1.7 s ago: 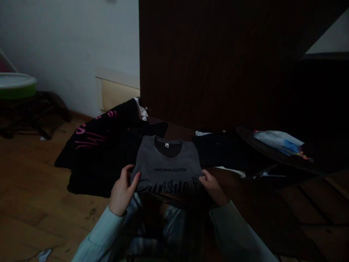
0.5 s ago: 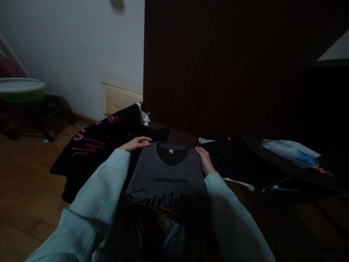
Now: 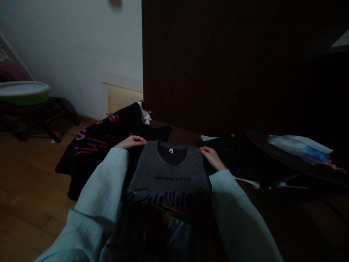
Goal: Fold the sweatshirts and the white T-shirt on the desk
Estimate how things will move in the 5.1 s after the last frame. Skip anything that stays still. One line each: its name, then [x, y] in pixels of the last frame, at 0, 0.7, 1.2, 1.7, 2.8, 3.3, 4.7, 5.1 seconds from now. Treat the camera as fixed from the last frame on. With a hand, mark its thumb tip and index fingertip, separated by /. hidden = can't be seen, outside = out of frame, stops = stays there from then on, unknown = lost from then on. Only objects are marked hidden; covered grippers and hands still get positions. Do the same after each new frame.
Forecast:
left hand: [146, 145]/[145, 144] [148, 139]/[148, 140] [149, 139]/[149, 139] [152, 141]/[147, 144] [154, 144]/[155, 145] [156, 145]/[156, 139] [155, 143]/[157, 144] [156, 144]/[158, 143]
right hand: [199, 150]/[197, 151] [201, 148]/[200, 149] [199, 148]/[198, 149] [196, 150]/[196, 151] [189, 153]/[187, 154] stops

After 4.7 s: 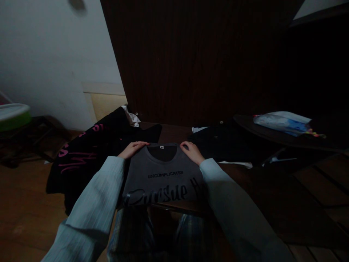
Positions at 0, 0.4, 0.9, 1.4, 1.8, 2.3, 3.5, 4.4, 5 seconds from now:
left hand: [145, 144]/[148, 145] [145, 145]/[148, 144] [145, 147]/[146, 142] [144, 146]/[145, 142] [146, 148]/[147, 150] [146, 151]/[145, 151] [142, 142]/[140, 143] [148, 145]/[146, 150] [159, 163]/[146, 152]

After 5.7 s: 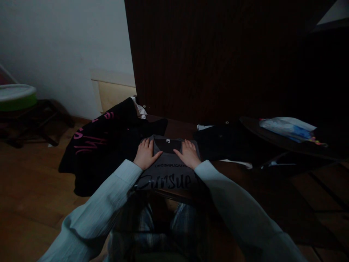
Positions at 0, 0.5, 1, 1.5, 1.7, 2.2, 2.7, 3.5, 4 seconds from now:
gray sweatshirt with black lettering: [168, 166] [169, 165] [171, 166] [170, 166] [169, 165] [214, 130] [228, 136] [226, 140] [227, 141]
left hand: [161, 152]/[152, 141] [153, 149]/[151, 144] [137, 173]/[137, 164] [143, 168]/[142, 154] [145, 166]/[144, 152] [187, 145]/[184, 128] [206, 142]/[207, 132] [206, 142]/[205, 136] [213, 148]/[207, 137]
right hand: [175, 150]/[182, 143] [189, 143]/[189, 140] [211, 163]/[208, 163] [189, 160]/[191, 153] [187, 160]/[188, 149] [232, 126]/[235, 113] [248, 132]/[252, 124] [246, 140]/[249, 138] [242, 144]/[239, 146]

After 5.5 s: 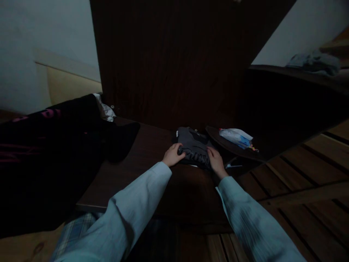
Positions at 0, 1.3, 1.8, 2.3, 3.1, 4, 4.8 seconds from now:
gray sweatshirt with black lettering: [194, 148] [200, 151] stops
black sweatshirt with pink lettering: [52, 156] [29, 166] [37, 161] [42, 160] [42, 153] [66, 169] [46, 172]
left hand: [184, 154]/[183, 147] [123, 138]/[122, 135] [130, 141]/[131, 134] [142, 152]/[142, 151] [129, 160]/[133, 160] [86, 115]/[90, 112] [18, 137]/[22, 126]
right hand: [206, 151]/[203, 149] [171, 147]/[170, 140] [155, 154]/[157, 143] [146, 156]/[146, 152] [154, 154]/[154, 156] [138, 169]/[132, 167] [138, 171]/[131, 169]

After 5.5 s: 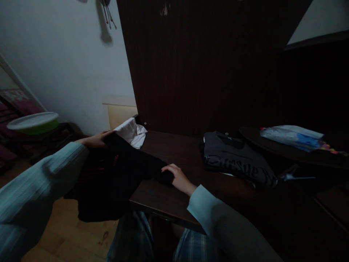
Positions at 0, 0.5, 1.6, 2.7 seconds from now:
black sweatshirt with pink lettering: [112, 175] [116, 173] [104, 177] [115, 184]
white T-shirt: [131, 133] [131, 133] [131, 133] [126, 141]
left hand: [113, 145]/[117, 134] [107, 142]/[112, 136] [139, 178]/[140, 175] [121, 130]/[116, 138]
right hand: [167, 177]/[161, 174] [168, 178]/[158, 174] [155, 192]/[155, 164] [145, 189]/[145, 177]

